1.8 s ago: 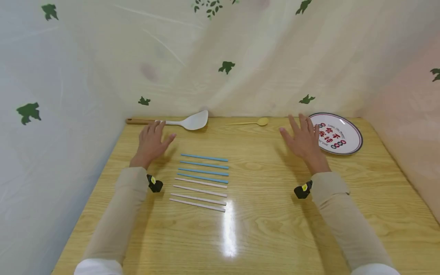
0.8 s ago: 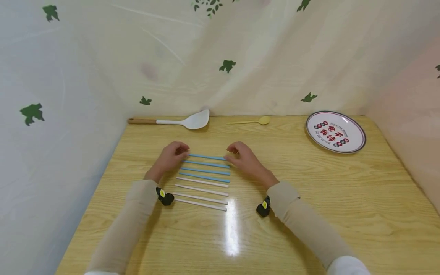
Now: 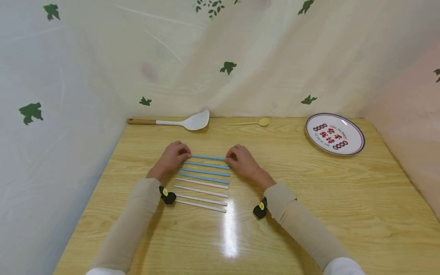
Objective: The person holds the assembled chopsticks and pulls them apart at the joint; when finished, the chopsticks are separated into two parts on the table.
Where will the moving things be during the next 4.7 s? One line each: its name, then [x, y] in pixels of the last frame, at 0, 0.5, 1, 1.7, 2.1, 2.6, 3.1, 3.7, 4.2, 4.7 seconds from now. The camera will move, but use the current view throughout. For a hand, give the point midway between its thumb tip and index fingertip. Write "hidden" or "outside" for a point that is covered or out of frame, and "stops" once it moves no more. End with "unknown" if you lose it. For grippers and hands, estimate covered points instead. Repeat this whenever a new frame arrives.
blue chopstick tip half: [195, 157] [204, 151] [206, 153] [210, 148] [212, 147] [165, 138] [214, 137] [243, 143] [253, 145] [255, 143]
blue chopstick handle half: [218, 159] [225, 151] [227, 153] [232, 149] [235, 148] [295, 140] [299, 142] [288, 142] [283, 145] [283, 143]
left hand: [191, 155] [203, 152] [212, 153] [217, 149] [219, 147] [173, 138] [219, 137] [247, 143] [256, 146] [259, 143]
right hand: [227, 159] [229, 151] [220, 153] [227, 149] [230, 148] [290, 138] [296, 141] [285, 142] [280, 145] [278, 143]

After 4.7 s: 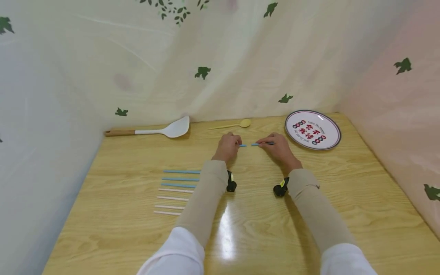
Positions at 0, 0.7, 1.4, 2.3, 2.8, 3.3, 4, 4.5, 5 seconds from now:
blue chopstick tip half: [176, 171] [176, 171] [176, 171] [176, 171] [174, 175] [174, 173] [186, 166] [191, 163] [183, 159]
blue chopstick handle half: [201, 172] [201, 172] [201, 172] [201, 172] [201, 172] [201, 169] [212, 161] [216, 159] [221, 154]
left hand: [241, 145] [242, 144] [216, 144] [171, 165] [178, 170] [178, 168] [197, 163] [204, 160] [191, 154]
right hand: [259, 144] [259, 144] [251, 140] [211, 164] [208, 174] [209, 171] [207, 162] [211, 160] [220, 153]

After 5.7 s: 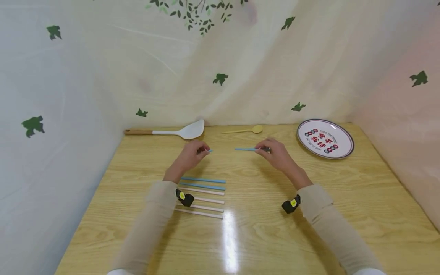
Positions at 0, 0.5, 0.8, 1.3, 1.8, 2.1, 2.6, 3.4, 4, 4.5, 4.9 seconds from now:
blue chopstick tip half: [203, 151] [228, 150] [235, 152] [244, 156] stops
blue chopstick handle half: [263, 150] [276, 151] [277, 153] stops
left hand: [210, 152] [235, 151] [240, 152] [248, 155] [251, 154] [252, 154] [253, 154] [253, 154] [239, 145] [205, 155] [193, 167]
right hand: [256, 150] [270, 151] [274, 153] [274, 155] [274, 155] [274, 155] [274, 155] [274, 155] [276, 151] [265, 151] [240, 160]

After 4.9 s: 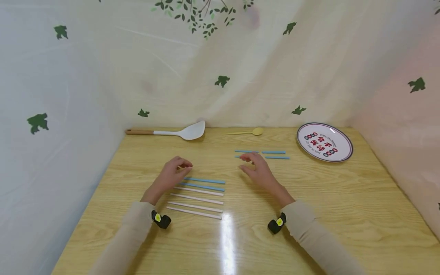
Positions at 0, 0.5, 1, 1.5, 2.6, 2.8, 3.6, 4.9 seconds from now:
blue chopstick tip half: [190, 179] [190, 179] [196, 179] [196, 179] [203, 175] [203, 175] [168, 165] [247, 163]
blue chopstick handle half: [214, 182] [214, 182] [212, 181] [212, 181] [221, 175] [222, 175] [257, 165] [279, 164]
left hand: [193, 167] [196, 177] [197, 179] [197, 178] [208, 175] [209, 174] [175, 165] [252, 162]
right hand: [240, 162] [219, 173] [215, 181] [216, 182] [216, 176] [217, 175] [253, 165] [277, 163]

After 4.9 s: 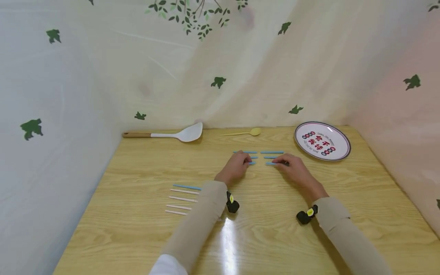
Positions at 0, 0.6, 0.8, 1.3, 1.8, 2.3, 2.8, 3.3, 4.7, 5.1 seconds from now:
blue chopstick tip half: [186, 186] [186, 186] [186, 186] [186, 186] [186, 186] [186, 186] [186, 186] [186, 186] [191, 186] [198, 183]
blue chopstick handle half: [211, 190] [211, 190] [211, 190] [211, 190] [211, 190] [211, 190] [211, 190] [211, 190] [212, 186] [219, 181]
left hand: [250, 162] [251, 162] [251, 162] [251, 162] [247, 158] [212, 157] [191, 169] [189, 182] [194, 183] [204, 180]
right hand: [275, 163] [274, 163] [274, 163] [274, 163] [275, 163] [269, 160] [244, 170] [222, 183] [215, 186] [214, 181]

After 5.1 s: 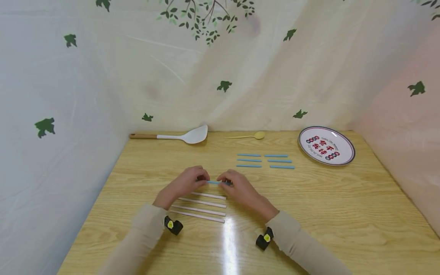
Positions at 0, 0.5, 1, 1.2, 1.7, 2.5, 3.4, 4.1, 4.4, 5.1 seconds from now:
blue chopstick tip half: [205, 182] [208, 179] [211, 178] [212, 178] [214, 176] [218, 174] [170, 160] [220, 165] [242, 171] [251, 173]
blue chopstick handle half: [223, 183] [228, 180] [230, 179] [231, 179] [233, 178] [238, 176] [293, 164] [295, 170] [288, 173] [285, 174]
left hand: [209, 182] [216, 179] [217, 178] [218, 179] [219, 176] [224, 174] [179, 159] [225, 166] [247, 170] [255, 172]
right hand: [219, 182] [223, 180] [226, 179] [227, 180] [229, 178] [235, 175] [286, 164] [292, 171] [285, 172] [282, 173]

